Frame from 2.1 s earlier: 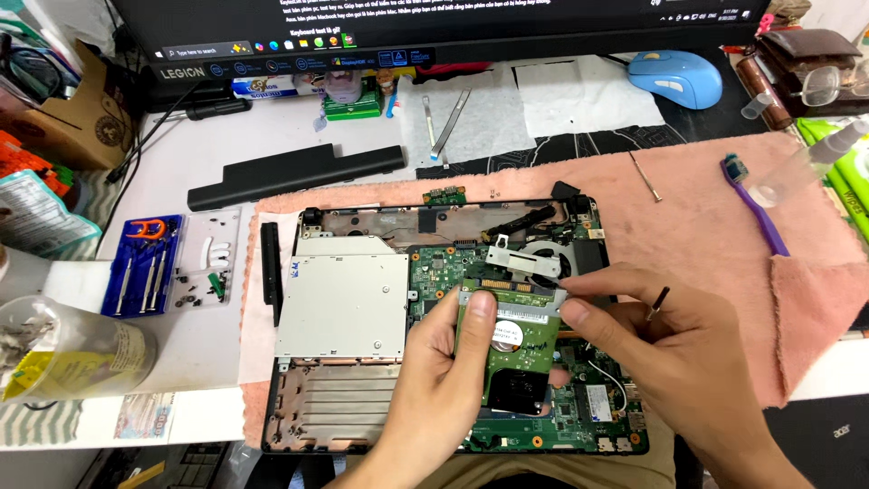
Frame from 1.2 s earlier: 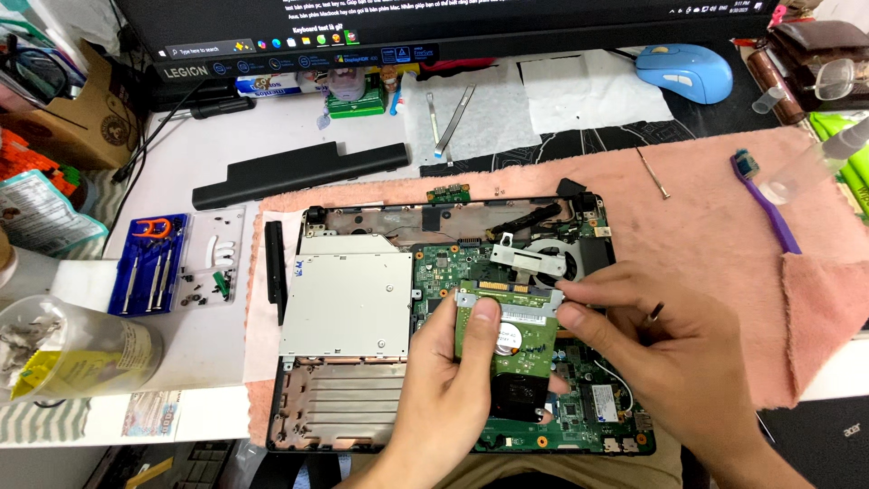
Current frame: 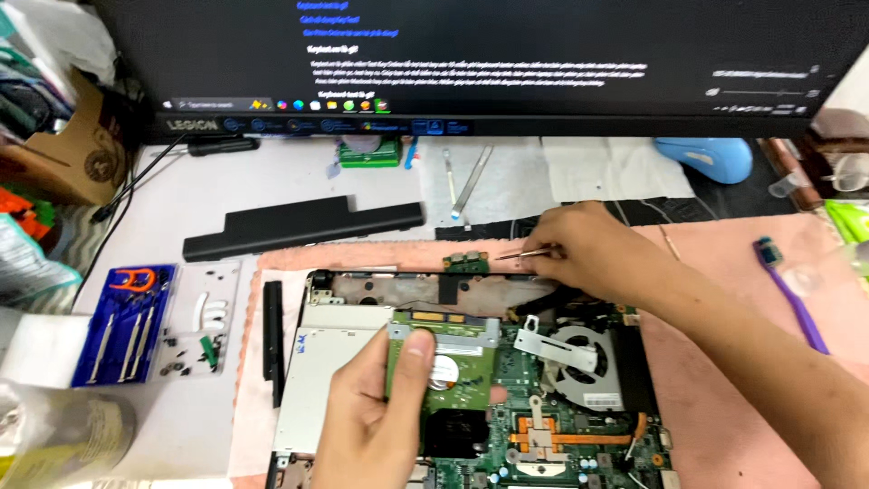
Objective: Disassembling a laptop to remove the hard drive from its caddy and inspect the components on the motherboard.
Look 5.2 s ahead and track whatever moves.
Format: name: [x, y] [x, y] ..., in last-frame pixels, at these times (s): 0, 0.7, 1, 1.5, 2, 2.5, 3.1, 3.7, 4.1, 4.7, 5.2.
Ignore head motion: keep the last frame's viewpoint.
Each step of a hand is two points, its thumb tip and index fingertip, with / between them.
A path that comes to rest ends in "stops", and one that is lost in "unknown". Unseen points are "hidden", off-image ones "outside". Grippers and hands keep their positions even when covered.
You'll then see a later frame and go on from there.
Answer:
hard drive with green circuit board: [443, 384] [466, 400] [473, 405] [477, 409] [499, 392] [499, 424] [502, 422] [485, 417] [477, 407] [471, 401] [470, 400]
small silver precision screwdriver: [532, 253] [578, 296] [565, 371] [580, 386] [586, 383] [581, 319] [581, 311] [545, 345] [539, 334] [526, 329] [546, 323]
left hand: [427, 333]/[445, 378] [448, 352]/[475, 361] [451, 360]/[481, 366] [472, 403]/[487, 348] [502, 398]/[501, 340] [491, 381]/[494, 420] [467, 367]/[500, 387] [455, 362]/[446, 422] [448, 353]/[437, 412] [443, 349]/[436, 406] [440, 346]/[439, 401]
right hand: [524, 266]/[525, 260] [569, 310]/[568, 310] [560, 372]/[543, 368] [534, 371]/[527, 366] [545, 348]/[536, 351] [539, 362]/[546, 363] [540, 352]/[543, 357] [579, 341]/[569, 329] [656, 303]/[566, 328] [607, 305]/[545, 329] [593, 317]/[544, 340]

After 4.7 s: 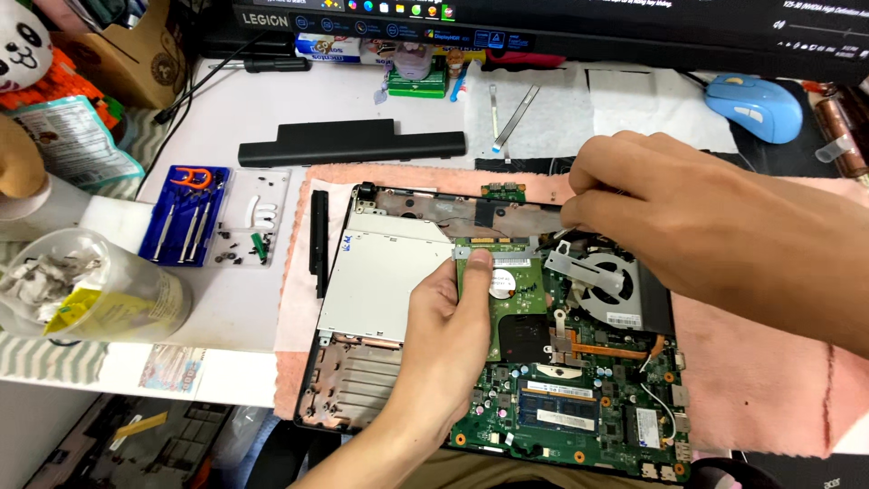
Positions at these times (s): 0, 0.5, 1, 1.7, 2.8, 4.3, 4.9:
hard drive with green circuit board: [501, 299] [501, 297] [455, 266] [383, 287] [384, 305] [390, 297] [392, 299]
small silver precision screwdriver: [563, 232] [582, 232] [599, 232] [554, 288] [478, 334] hidden [461, 275]
left hand: [480, 251]/[468, 299] [477, 247]/[472, 294] [443, 227]/[455, 255] [379, 247]/[390, 244] [417, 326]/[393, 264] [423, 321]/[403, 275] [421, 322]/[403, 278]
right hand: [646, 211]/[582, 231] [629, 224]/[580, 244] [630, 251]/[616, 238] [553, 294]/[546, 294] [480, 300]/[448, 300] [463, 301]/[448, 294] [491, 277]/[465, 265]

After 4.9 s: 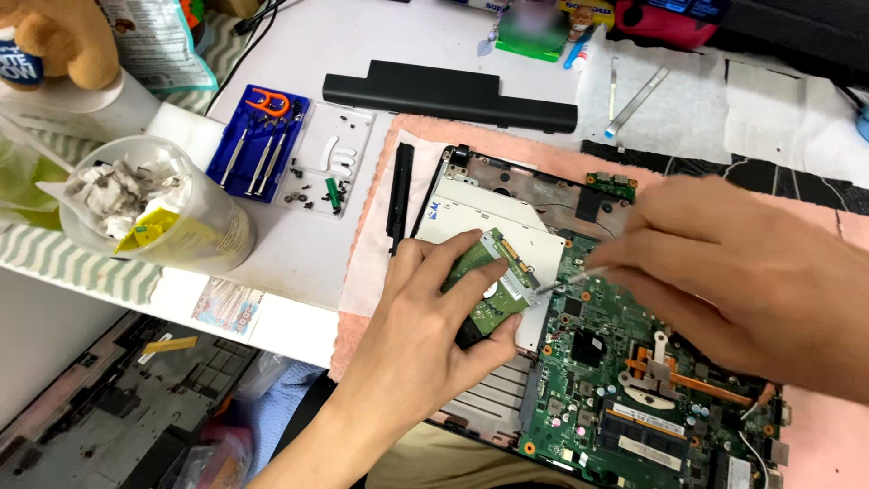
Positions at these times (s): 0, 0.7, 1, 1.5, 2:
small silver precision screwdriver: [581, 277] [549, 287] hidden hidden hidden
right hand: [621, 287]/[588, 266] [579, 287]/[574, 292] [605, 286]/[615, 301] [561, 249]/[602, 287] [579, 255]/[592, 282]

